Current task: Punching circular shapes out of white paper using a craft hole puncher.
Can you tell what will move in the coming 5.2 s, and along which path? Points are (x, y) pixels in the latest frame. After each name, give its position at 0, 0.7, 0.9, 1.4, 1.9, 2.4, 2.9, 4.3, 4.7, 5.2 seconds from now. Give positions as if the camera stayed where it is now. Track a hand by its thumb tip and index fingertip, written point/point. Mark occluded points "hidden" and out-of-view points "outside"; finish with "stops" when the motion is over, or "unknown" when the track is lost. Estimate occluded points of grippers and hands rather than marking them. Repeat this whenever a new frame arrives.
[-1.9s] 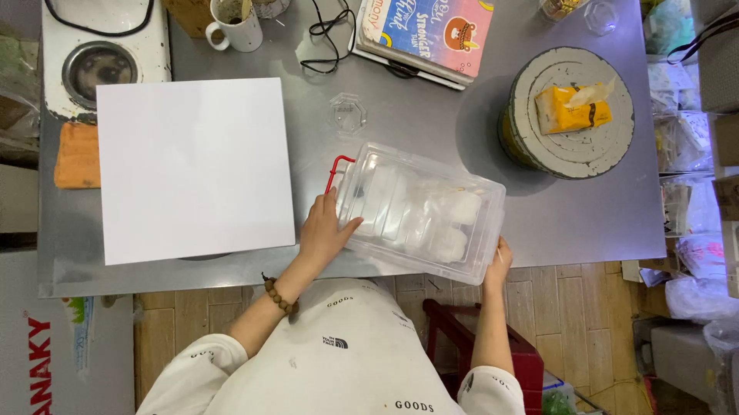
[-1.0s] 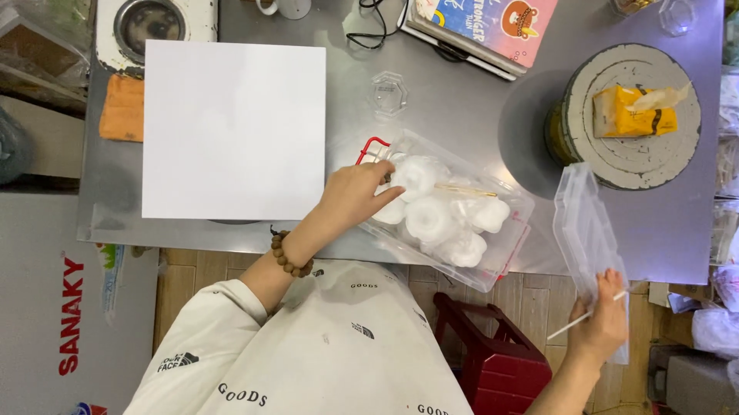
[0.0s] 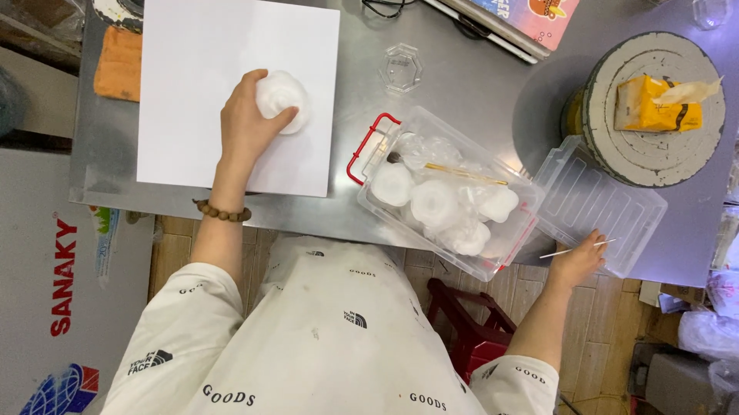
thin white stick: (576, 249) (431, 211) (432, 218) (411, 196) (316, 154) (461, 259) (475, 262) (421, 231) (436, 228) (482, 235)
white paper flower: (281, 101) (287, 116) (235, 84) (216, 74) (188, 59) (232, 69) stops
white paper flower: (435, 202) (430, 200) (427, 205) (404, 173) (299, 81) stops
white paper flower: (391, 184) (391, 184) (391, 184) (391, 184) (391, 184) hidden hidden hidden hidden (256, 147)
square white board: (238, 95) (238, 95) (238, 95) (238, 95) (210, 105) (247, 113) stops
left hand: (296, 111)/(264, 73) (298, 131)/(269, 87) (252, 90)/(203, 58) (235, 137)/(211, 112) (233, 118)/(221, 103) (398, 201)/(402, 194) (394, 196)/(396, 193) (400, 201)/(401, 188) (401, 199)/(399, 194) (302, 174)/(290, 159)
right hand: (557, 242)/(596, 230) (410, 219)/(426, 189) (413, 223)/(426, 192) (389, 179)/(400, 173) (297, 141)/(304, 122) (461, 250)/(472, 244) (479, 248)/(487, 242) (419, 216)/(424, 208) (430, 216)/(435, 211) (476, 221)/(496, 214)

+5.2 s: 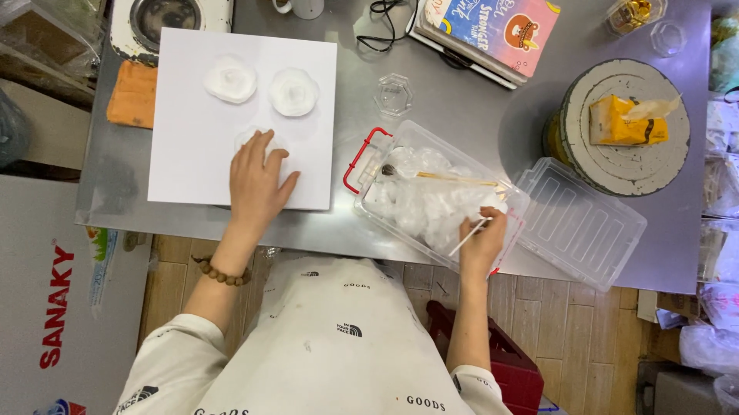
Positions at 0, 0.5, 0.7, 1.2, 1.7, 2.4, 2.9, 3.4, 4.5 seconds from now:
thin white stick: (471, 234) (542, 246) (541, 254) (557, 251) (476, 234) (458, 223) hidden hidden hidden
white paper flower: (251, 143) (262, 148) (262, 148) (262, 148) (262, 148) (262, 148) (261, 146) (406, 182) hidden
crumpled clear plastic wrap: (450, 210) (491, 220) (493, 219) (500, 218) (451, 223) (494, 228) (468, 232) stops
wooden sticks with clear plastic wrap: (456, 179) (433, 167) (434, 148) (409, 147) (437, 198) (443, 210) (431, 210) stops
left hand: (295, 170)/(283, 155) (406, 219)/(413, 189) (408, 188)/(429, 165) (360, 173)/(386, 161) (396, 209)/(411, 211) (426, 246)/(434, 227) (292, 163)/(247, 120) (414, 215)/(416, 155) (415, 234)/(417, 163)
right hand: (465, 220)/(484, 213) (526, 234)/(544, 233) (532, 233)/(551, 239) (540, 236)/(557, 239) (475, 238)/(472, 212) (464, 206)/(452, 192) (464, 210)/(455, 187) (461, 176)/(460, 163) (471, 256)/(471, 245)

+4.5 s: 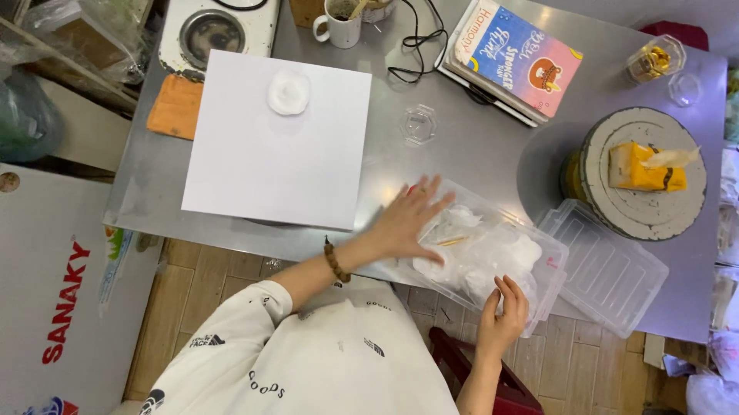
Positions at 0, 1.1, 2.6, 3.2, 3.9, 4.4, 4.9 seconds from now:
left hand: (442, 262)/(450, 192) (466, 323)/(507, 303) outside outside outside outside outside
right hand: (495, 289)/(495, 277) (477, 371)/(485, 365) outside outside outside outside outside/(427, 413)

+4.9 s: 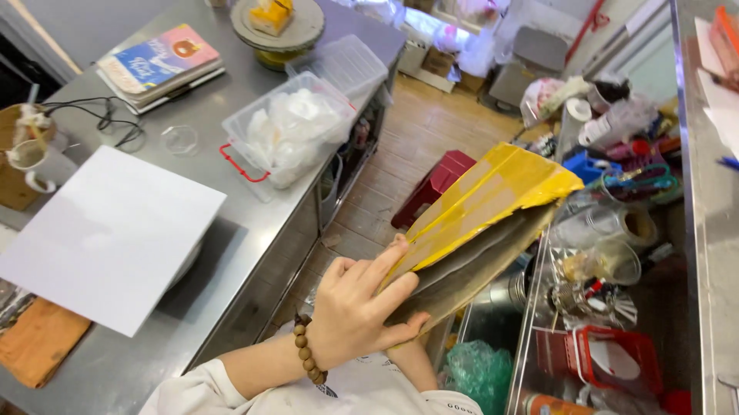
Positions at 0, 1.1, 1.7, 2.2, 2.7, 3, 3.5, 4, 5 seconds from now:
yellow taped cardboard envelope: (479, 236) (396, 119) (539, 152) outside outside outside hidden hidden hidden
stack of white paper sheets: hidden (214, 154) (312, 139) (382, 176) (457, 214) (518, 277) (541, 269) (442, 174) (412, 149)
clear plastic sleeve: hidden (214, 154) (312, 139) (386, 173) (465, 210) (519, 268) (537, 261) (442, 169) (410, 145)
left hand: (419, 315)/(407, 279) (219, 171)/(198, 130) (291, 160)/(290, 140) unknown
right hand: (405, 250)/(391, 238) (534, 223)/(533, 203) (655, 307)/(662, 264) outside outside outside outside (667, 202)/(671, 195) outside

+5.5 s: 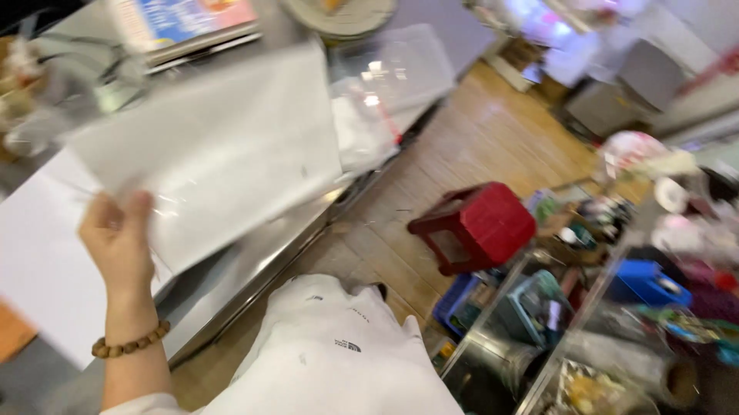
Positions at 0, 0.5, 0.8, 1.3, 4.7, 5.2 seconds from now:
stack of white paper sheets: (214, 156) outside outside outside outside outside
clear plastic sleeve: (211, 151) outside outside outside outside outside
small clear container with green label: (546, 320) (258, 247) (277, 230) (226, 211) (260, 173) (260, 173)
left hand: (151, 198)/(153, 203) outside outside outside (215, 307)/(181, 282) (83, 330)/(52, 311)
right hand: (607, 247)/(667, 223) (272, 272)/(279, 246) (283, 254)/(287, 227) (234, 240)/(235, 197) unknown

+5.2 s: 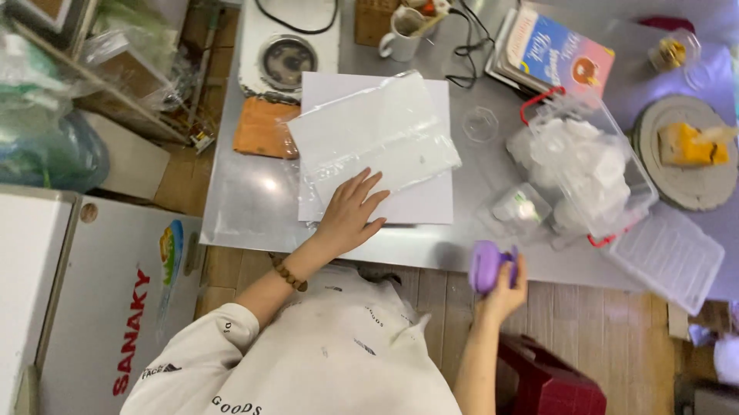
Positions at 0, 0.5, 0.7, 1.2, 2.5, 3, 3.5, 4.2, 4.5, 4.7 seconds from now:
square white board: (375, 148) (375, 148) (375, 148) (375, 148) (375, 148) (375, 148) (386, 164) (374, 161) stops
stack of white paper sheets: (373, 141) (371, 164) (373, 167) (400, 176) (391, 164) (390, 167) (385, 184) (377, 183) (381, 176) (384, 176)
clear plastic sleeve: (371, 142) (370, 163) (371, 167) (408, 174) (638, 73) (579, 56) (564, 55) stops
purple craft hole puncher: (491, 267) (466, 224) (470, 232) stops
left hand: (382, 221)/(386, 194) (314, 183)/(291, 161) (310, 178)/(281, 155) (313, 166)/(320, 158) (331, 159)/(319, 152) (371, 171)/(358, 128) (383, 184)/(380, 140) (376, 238)/(391, 201) (387, 211)/(382, 207) (387, 210)/(381, 207)
right hand: (512, 263)/(525, 255) (466, 216)/(481, 199) (456, 189)/(456, 182) (471, 199)/(477, 197) (649, 152)/(656, 149) (606, 108)/(640, 99) (448, 240)/(455, 235) (432, 246)/(431, 242) (438, 242)/(449, 238) (421, 235)/(423, 233)

